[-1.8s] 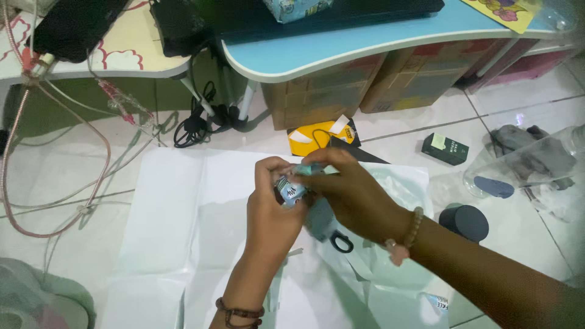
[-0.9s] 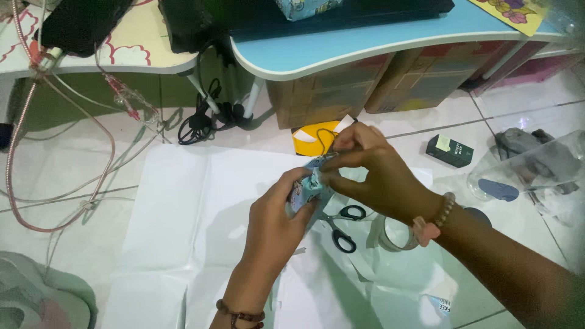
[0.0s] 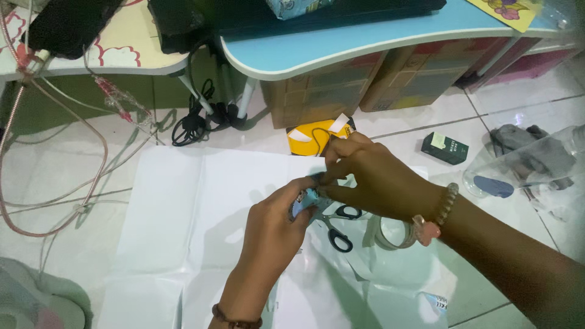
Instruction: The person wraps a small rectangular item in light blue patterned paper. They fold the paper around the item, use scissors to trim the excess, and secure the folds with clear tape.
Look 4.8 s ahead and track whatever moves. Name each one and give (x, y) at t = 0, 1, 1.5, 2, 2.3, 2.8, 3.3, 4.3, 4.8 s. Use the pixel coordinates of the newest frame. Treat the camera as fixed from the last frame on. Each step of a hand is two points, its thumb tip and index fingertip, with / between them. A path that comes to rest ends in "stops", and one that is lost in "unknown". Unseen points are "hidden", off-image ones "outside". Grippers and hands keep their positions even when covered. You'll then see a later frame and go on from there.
item wrapped in light blue patterned paper: (308, 198) (312, 199) (312, 206) (310, 195) (313, 185) (325, 165) (327, 174) stops
small white tape backing strip: hidden hidden hidden (318, 169) (301, 154) (301, 161) hidden hidden hidden
left hand: (305, 213)/(311, 185) (304, 210)/(311, 182) (313, 204)/(306, 175) (305, 196)/(304, 161) (299, 184)/(289, 155) (299, 178)/(300, 164) (300, 186)/(304, 182) (298, 180)/(300, 174) (296, 183)/(292, 178)
right hand: (328, 197)/(321, 186) (330, 199)/(323, 187) (331, 182)/(311, 170) (333, 153)/(320, 155) (319, 193)/(312, 149) (330, 187)/(322, 147) (330, 198)/(314, 164) (326, 200)/(314, 162) (325, 199)/(313, 162)

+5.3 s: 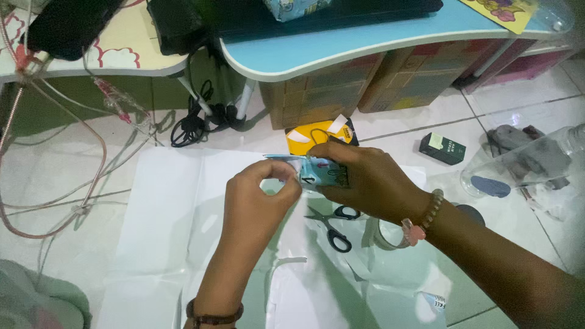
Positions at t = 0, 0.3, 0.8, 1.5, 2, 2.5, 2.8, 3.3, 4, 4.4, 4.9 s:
item wrapped in light blue patterned paper: (322, 173) (322, 173) (317, 176) (315, 173) (320, 180) (317, 215) (320, 223) (324, 229) (330, 232) (332, 221) (336, 220)
small white tape backing strip: hidden hidden hidden (282, 170) (251, 177) (221, 185) stops
left hand: (294, 181)/(292, 176) (297, 176)/(294, 173) (297, 183)/(289, 182) (274, 175)/(281, 179) (237, 189)/(228, 164) (304, 188)/(301, 156) (303, 189)/(305, 166) (303, 183)/(317, 167) (307, 186)/(306, 182) (308, 195)/(313, 168) (308, 194)/(304, 169)
right hand: (323, 197)/(311, 157) (323, 193)/(312, 158) (324, 198)/(309, 164) (321, 195)/(316, 162) (330, 186)/(328, 136) (328, 200)/(314, 156) (330, 201)/(312, 164) (330, 200)/(316, 165) (318, 205)/(301, 165) (322, 209)/(318, 127) (322, 206)/(316, 128)

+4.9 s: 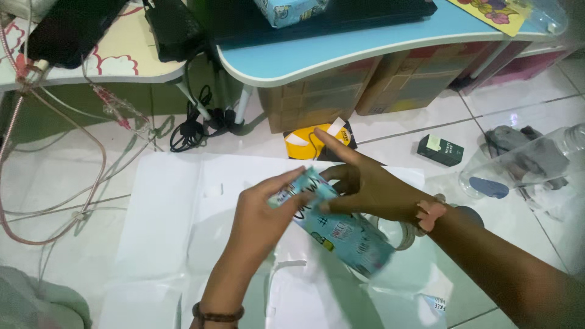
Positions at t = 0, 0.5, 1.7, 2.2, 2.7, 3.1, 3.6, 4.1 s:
item wrapped in light blue patterned paper: (335, 224) (319, 179) (295, 205) (298, 198) (297, 196) (310, 197) (308, 206) (308, 212)
left hand: (307, 199)/(303, 173) (281, 189)/(277, 182) (285, 223)/(270, 197) (292, 212)/(282, 197) (292, 209)/(281, 184) (298, 212)/(292, 189) (298, 210)/(296, 190) (297, 210)/(295, 206)
right hand: (321, 211)/(315, 132) (346, 165)/(350, 118) (314, 216)/(313, 189) (319, 212)/(310, 195) (320, 208)/(313, 194) (327, 201)/(327, 171) (325, 204)/(321, 195) (321, 216)/(320, 202)

